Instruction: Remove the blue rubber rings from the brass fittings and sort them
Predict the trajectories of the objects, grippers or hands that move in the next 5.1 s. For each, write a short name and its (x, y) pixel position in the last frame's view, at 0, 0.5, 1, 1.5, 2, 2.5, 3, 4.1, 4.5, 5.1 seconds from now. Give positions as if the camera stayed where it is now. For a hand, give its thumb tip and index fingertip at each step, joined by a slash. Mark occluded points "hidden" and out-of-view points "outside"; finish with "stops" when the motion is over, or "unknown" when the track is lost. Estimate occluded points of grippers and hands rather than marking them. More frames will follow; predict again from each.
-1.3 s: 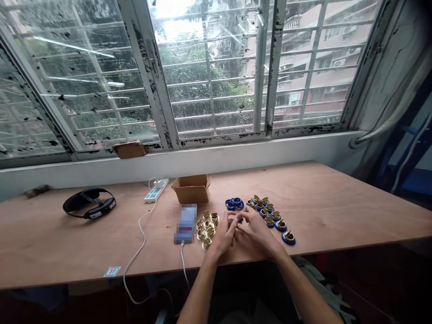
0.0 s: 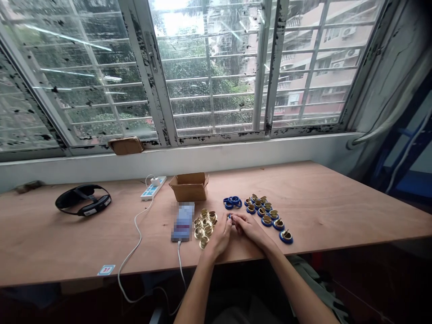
right hand: (232, 216)/(232, 224) (231, 219)/(232, 228) (231, 219)/(233, 227) (230, 220)/(231, 228) (230, 222)/(230, 228) (228, 226)/(228, 230) (230, 225)/(228, 227) (230, 219)/(230, 228) (230, 222)/(231, 230) (230, 230)/(227, 234)

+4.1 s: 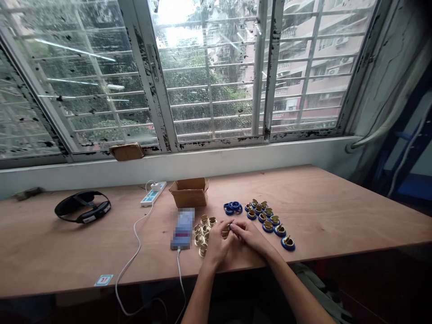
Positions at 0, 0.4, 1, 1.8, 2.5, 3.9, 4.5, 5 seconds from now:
left hand: (232, 231)/(236, 220) (231, 232)/(238, 220) (228, 225)/(236, 222) (228, 231)/(230, 218) (225, 226)/(226, 218) (230, 228)/(233, 220) (230, 230)/(231, 223) (229, 229)/(231, 224)
right hand: (230, 225)/(231, 235) (230, 228)/(231, 236) (230, 237)/(228, 240) (229, 229)/(225, 231) (233, 223)/(235, 229) (232, 224)/(232, 231) (232, 222)/(237, 227) (231, 230)/(229, 228)

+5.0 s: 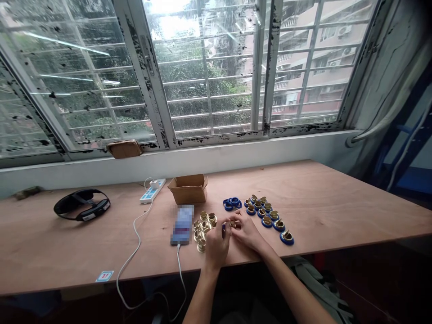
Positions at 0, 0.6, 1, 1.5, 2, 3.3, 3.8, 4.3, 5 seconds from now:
brass fitting: (233, 224) (227, 227) (223, 229) (219, 231) stops
blue rubber ring: (224, 229) (228, 228) (224, 208) stops
brass fitting: (287, 236) (287, 236) (287, 236) (287, 236) (287, 236) (231, 220) (233, 224) hidden hidden
blue rubber ring: (287, 238) (287, 238) (287, 238) (287, 238) (288, 239) (231, 218) (232, 222) stops
left hand: (228, 225)/(229, 221) (229, 230)/(230, 222) (228, 211)/(227, 203) (223, 205)/(217, 197) (222, 212)/(224, 208) (235, 222)/(237, 220) (236, 225)/(238, 223) (237, 232)/(238, 226) (236, 224)/(240, 225)
right hand: (230, 226)/(228, 225) (229, 229)/(227, 229) (228, 229)/(226, 227) (236, 224)/(231, 224) (282, 235)/(289, 226) (232, 217)/(233, 225) (232, 217)/(238, 229) stops

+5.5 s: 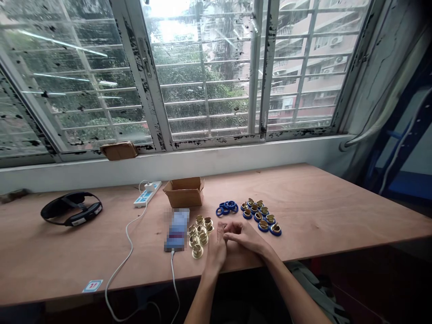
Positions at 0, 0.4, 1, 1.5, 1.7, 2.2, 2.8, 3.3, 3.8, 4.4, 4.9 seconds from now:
left hand: (222, 222)/(232, 235) (221, 222)/(231, 231) (223, 222)/(229, 231) (225, 223)/(232, 227) (223, 223)/(231, 228) (225, 225)/(229, 221) (226, 227)/(229, 222) (225, 224)/(232, 230) (223, 224)/(228, 220) (225, 230)/(229, 220) (229, 228)/(229, 221)
right hand: (223, 236)/(224, 235) (223, 237)/(224, 237) (226, 234)/(228, 236) (226, 235)/(229, 237) (227, 235)/(230, 238) (229, 234)/(229, 234) (229, 235)/(231, 236) (228, 232)/(234, 237) (228, 233)/(232, 236) (228, 232)/(231, 236) (227, 226)/(228, 233)

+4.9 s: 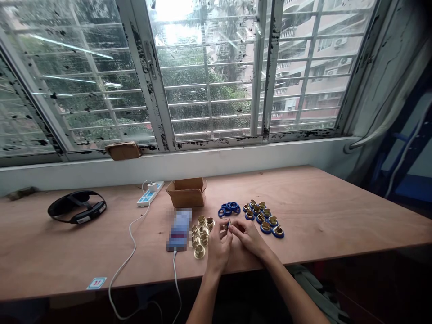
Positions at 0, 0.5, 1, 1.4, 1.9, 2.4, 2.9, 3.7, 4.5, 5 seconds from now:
brass fitting: (228, 226) (230, 226) (229, 227) (229, 226) (228, 218) (204, 218) (206, 216) hidden hidden hidden
blue rubber ring: (227, 226) (229, 226) (228, 226) (229, 226) (218, 226) (215, 230) (216, 228) (221, 209) (217, 217) (218, 211)
left hand: (232, 229)/(232, 221) (234, 230)/(231, 221) (233, 231)/(230, 222) (232, 230)/(228, 221) (223, 228)/(217, 220) (219, 232)/(215, 224) (220, 230)/(215, 223) (225, 210)/(224, 203) (220, 211)/(221, 201) (217, 217)/(219, 207)
right hand: (229, 227)/(230, 234) (230, 225)/(237, 233) (230, 224)/(235, 231) (231, 223)/(236, 229) (229, 223)/(225, 212) (206, 214)/(207, 214) (206, 214)/(206, 217) (235, 204)/(229, 202) (278, 205)/(272, 199) (290, 206)/(282, 204)

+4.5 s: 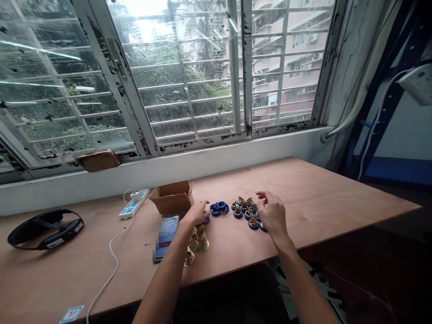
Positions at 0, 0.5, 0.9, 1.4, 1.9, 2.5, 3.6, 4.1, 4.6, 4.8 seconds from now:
blue rubber ring: (206, 220) (206, 214) (209, 209) stops
brass fitting: (265, 225) (265, 225) (265, 225) (253, 225) (229, 227) (217, 233) (220, 235) (224, 238) hidden hidden
blue rubber ring: (264, 227) (264, 227) (264, 227) (251, 229) (228, 228) (216, 232) (218, 235) stops
left hand: (208, 213)/(209, 203) (206, 220)/(208, 210) (211, 214)/(209, 201) (224, 216)/(223, 215) (221, 227)/(226, 230) (214, 229)/(223, 230) (220, 236)/(230, 237) (228, 242)/(230, 237) (227, 249)/(232, 237) (227, 247)/(230, 235)
right hand: (263, 201)/(256, 196) (274, 200)/(267, 199) (265, 219)/(267, 210) (257, 237)/(249, 228) (226, 234)/(226, 227) (216, 238)/(215, 242) (221, 243)/(222, 248) (225, 247)/(225, 247) (223, 245)/(225, 253) (220, 243)/(226, 250)

